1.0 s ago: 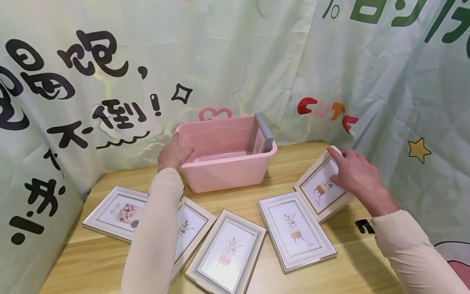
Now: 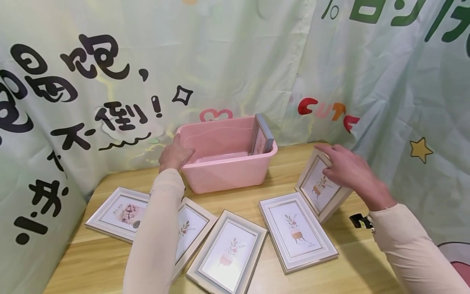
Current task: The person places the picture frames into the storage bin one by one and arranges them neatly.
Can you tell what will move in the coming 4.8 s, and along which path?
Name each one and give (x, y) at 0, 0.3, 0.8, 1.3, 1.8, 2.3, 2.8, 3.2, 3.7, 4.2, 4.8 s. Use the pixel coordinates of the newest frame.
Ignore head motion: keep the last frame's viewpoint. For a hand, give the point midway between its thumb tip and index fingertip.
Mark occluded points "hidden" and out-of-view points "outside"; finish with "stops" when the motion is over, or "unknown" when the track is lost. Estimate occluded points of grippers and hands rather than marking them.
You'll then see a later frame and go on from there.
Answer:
beige picture frame with plant print: (323, 185) (325, 181) (321, 163) (315, 143) (312, 131) (307, 118) (297, 110) (291, 105) (278, 109) (270, 116) (266, 121)
right hand: (325, 158) (325, 156) (328, 137) (330, 117) (331, 104) (329, 88) (320, 79) (316, 75) (298, 77) (285, 87) (277, 95)

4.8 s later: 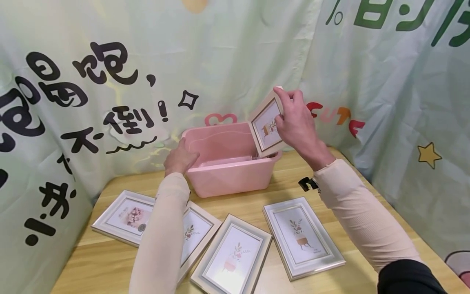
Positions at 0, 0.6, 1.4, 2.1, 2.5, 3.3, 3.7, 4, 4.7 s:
beige picture frame with plant print: (270, 125) (267, 128) (264, 135) (261, 137) (258, 141) (258, 143) stops
right hand: (282, 99) (278, 102) (274, 108) (270, 111) (266, 115) (264, 118) (262, 120) (262, 121) (261, 124)

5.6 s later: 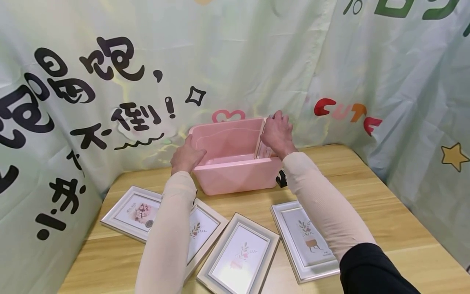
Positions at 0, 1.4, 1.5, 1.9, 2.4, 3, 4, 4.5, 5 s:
right hand: (271, 129) (265, 133) (265, 133) (264, 138) (270, 142) (274, 152) (281, 174) (288, 184) (287, 202)

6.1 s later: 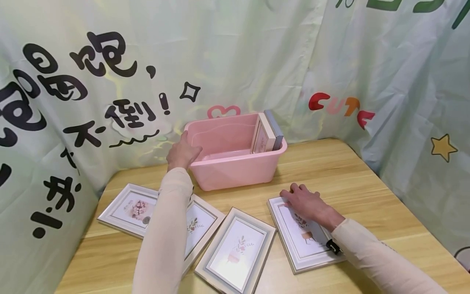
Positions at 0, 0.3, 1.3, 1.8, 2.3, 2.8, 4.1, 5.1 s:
white picture frame with plant print: (307, 232) (308, 232) (312, 228) (314, 222) (313, 212) (313, 210) (315, 198) (314, 204)
right hand: (288, 202) (289, 201) (288, 196) (290, 194) (291, 186) (293, 184) (302, 181) (319, 187)

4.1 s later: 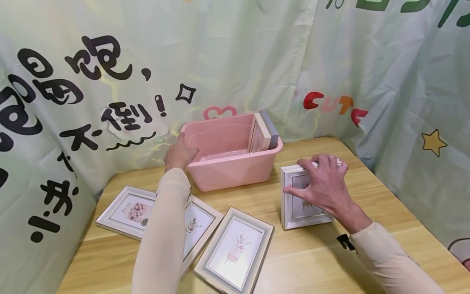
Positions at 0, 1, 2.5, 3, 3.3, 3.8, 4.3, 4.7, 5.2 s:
white picture frame with plant print: (310, 194) (308, 200) (304, 191) (297, 168) (294, 159) (289, 138) (287, 128) (286, 119) (280, 112)
right hand: (297, 179) (314, 184) (310, 172) (311, 150) (317, 136) (322, 113) (322, 105) (321, 97) (313, 91)

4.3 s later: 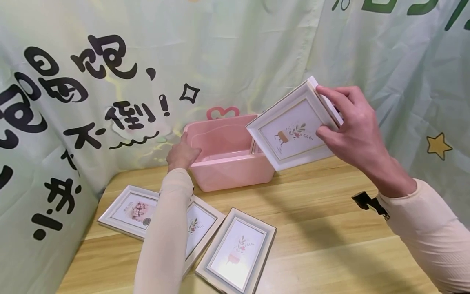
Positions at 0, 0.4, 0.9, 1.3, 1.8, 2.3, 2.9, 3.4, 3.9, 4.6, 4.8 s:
white picture frame with plant print: (292, 129) (291, 121) (285, 114) (283, 114) (278, 117) (276, 119) (270, 121) (266, 123) (260, 126) (258, 131) (257, 132)
right hand: (328, 106) (327, 98) (319, 93) (314, 94) (306, 96) (302, 97) (292, 97) (285, 99) (275, 104) (267, 109) (265, 110)

